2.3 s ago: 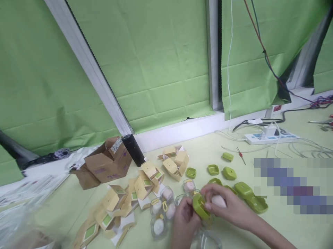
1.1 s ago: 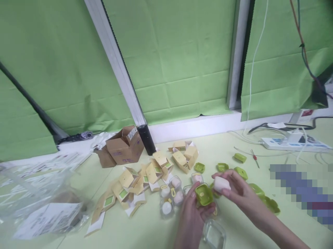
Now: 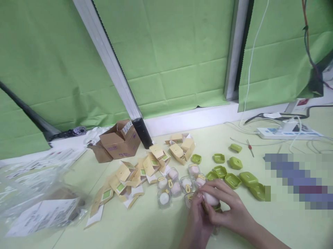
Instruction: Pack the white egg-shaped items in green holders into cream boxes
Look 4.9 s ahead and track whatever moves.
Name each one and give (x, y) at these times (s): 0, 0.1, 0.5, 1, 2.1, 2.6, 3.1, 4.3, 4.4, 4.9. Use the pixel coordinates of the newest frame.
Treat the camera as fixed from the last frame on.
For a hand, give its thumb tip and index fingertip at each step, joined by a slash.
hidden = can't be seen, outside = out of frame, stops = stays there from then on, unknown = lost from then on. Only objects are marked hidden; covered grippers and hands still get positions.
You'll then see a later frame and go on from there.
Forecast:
green plastic holder: (212, 206) (211, 206) (213, 210) (210, 206) (203, 200) (203, 203) hidden (202, 201) (203, 198) (213, 220)
pinkish-white egg-shaped item: (211, 199) (210, 199) (209, 203) (207, 198) (198, 198) (196, 200) (196, 202) (200, 198) (202, 197) (214, 217)
left hand: (200, 190)/(210, 187) (197, 190)/(210, 190) (197, 192)/(211, 188) (192, 190)/(207, 185) (191, 191)/(199, 188) (202, 195)/(200, 194) (203, 192)/(203, 197) (203, 195)/(200, 193) (200, 195)/(200, 191) (226, 224)/(211, 210)
right hand: (209, 200)/(199, 192) (208, 202)/(199, 194) (207, 204)/(195, 199) (206, 206)/(195, 192) (208, 209)/(200, 187) (213, 203)/(202, 198) (211, 205)/(204, 208) (211, 205)/(206, 196) (209, 207)/(203, 190) (221, 226)/(214, 210)

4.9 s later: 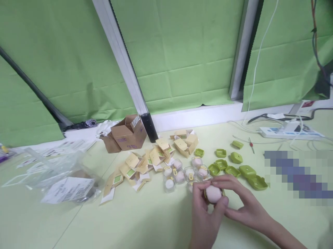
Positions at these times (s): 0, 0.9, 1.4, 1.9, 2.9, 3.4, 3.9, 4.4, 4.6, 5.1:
green plastic holder: (212, 196) (222, 220) (220, 222) (217, 215) (211, 190) (208, 180) (209, 183) (207, 185) (210, 189) (208, 189)
pinkish-white egg-shaped item: (213, 194) (221, 214) (219, 220) (213, 223) (206, 195) (204, 183) (204, 186) (206, 194) (206, 194) (208, 194)
left hand: (224, 198)/(211, 189) (226, 233)/(213, 200) (222, 233)/(214, 209) (216, 225)/(208, 207) (211, 181)/(210, 181) (205, 171)/(209, 175) (212, 190)/(208, 181) (214, 199)/(208, 188) stops
right hand: (219, 202)/(214, 187) (225, 235)/(219, 203) (224, 236)/(218, 206) (233, 236)/(226, 225) (214, 193)/(210, 191) (213, 188)/(204, 174) (212, 192)/(207, 180) (213, 198)/(207, 185) (213, 197)/(208, 183) (216, 197)/(211, 188)

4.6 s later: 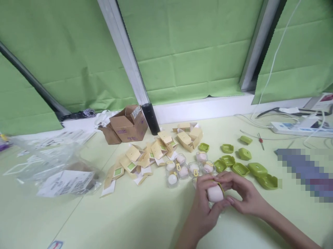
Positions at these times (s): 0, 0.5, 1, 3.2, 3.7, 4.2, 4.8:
cream box with green label: (165, 138) (165, 138) (165, 138) (170, 135) (220, 187) (212, 173) (205, 173)
left hand: (226, 204)/(217, 186) (223, 201)/(218, 187) (227, 205)/(218, 187) (174, 142)/(164, 125) (228, 223)/(213, 167) (215, 181)/(209, 164) (205, 177)/(202, 166)
right hand: (223, 198)/(217, 183) (225, 197)/(221, 188) (224, 194)/(217, 180) unknown

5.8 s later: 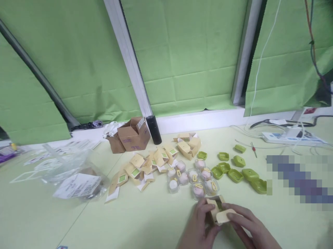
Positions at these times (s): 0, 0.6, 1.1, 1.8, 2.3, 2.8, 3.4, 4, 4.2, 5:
cream box with green label: (217, 210) (219, 212) (222, 145) (222, 142) stops
white egg-shaped item: (211, 187) (211, 187) (211, 187) (220, 187) (228, 195) (246, 183) (242, 192) stops
clear plastic cover: (212, 189) (212, 189) (212, 189) (218, 186) (219, 191) (221, 195) stops
yellow loop strap: (214, 185) (214, 185) (214, 185) (223, 189) (235, 191) (247, 192) (258, 182) (215, 165) (210, 168) hidden
green plastic holder: (217, 173) (217, 173) (217, 173) (217, 173) (217, 173) (217, 173) (210, 174) (200, 174) (203, 172) (210, 177)
left hand: (217, 232)/(214, 209) (215, 224)/(209, 202) unknown
right hand: (232, 222)/(224, 214) (221, 216)/(212, 200) (216, 139)/(215, 135) (224, 190)/(220, 182) (219, 184)/(215, 186) (240, 175)/(236, 177) (254, 181)/(250, 173) (219, 161)/(211, 164) (213, 169)/(210, 169) (214, 174)/(209, 178)

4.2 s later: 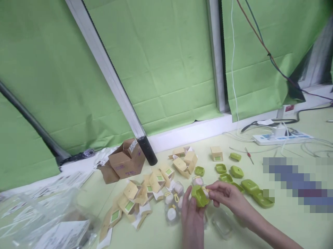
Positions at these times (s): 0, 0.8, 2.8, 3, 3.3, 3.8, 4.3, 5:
white egg-shaped item: (243, 217) (243, 217) (243, 217) (243, 217) (243, 217) (245, 216) outside outside
green plastic holder: (200, 196) (208, 201) outside outside outside (211, 233) outside outside
left hand: (193, 196)/(194, 189) (204, 204)/(206, 199) outside unknown
right hand: (208, 193)/(207, 192) (211, 198)/(207, 203) outside outside outside/(221, 239) (243, 218)/(240, 207) outside/(210, 239) outside/(208, 246)

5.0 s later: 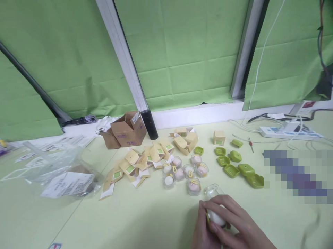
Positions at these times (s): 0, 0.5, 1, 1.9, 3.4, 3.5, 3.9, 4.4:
white egg-shaped item: (217, 216) (216, 221) (221, 222) (236, 221) hidden hidden hidden (228, 176)
clear plastic cover: (213, 192) (213, 192) (213, 192) (213, 192) hidden hidden hidden (224, 175)
green plastic holder: (210, 221) (210, 222) (213, 224) (232, 223) hidden hidden hidden (231, 172)
cream box with green label: (167, 147) (167, 147) (167, 147) (167, 147) (167, 147) (167, 147) (165, 143) (184, 148)
right hand: (214, 221)/(202, 206) (218, 219)/(201, 209) (220, 227)/(201, 215) (233, 231)/(227, 202) unknown

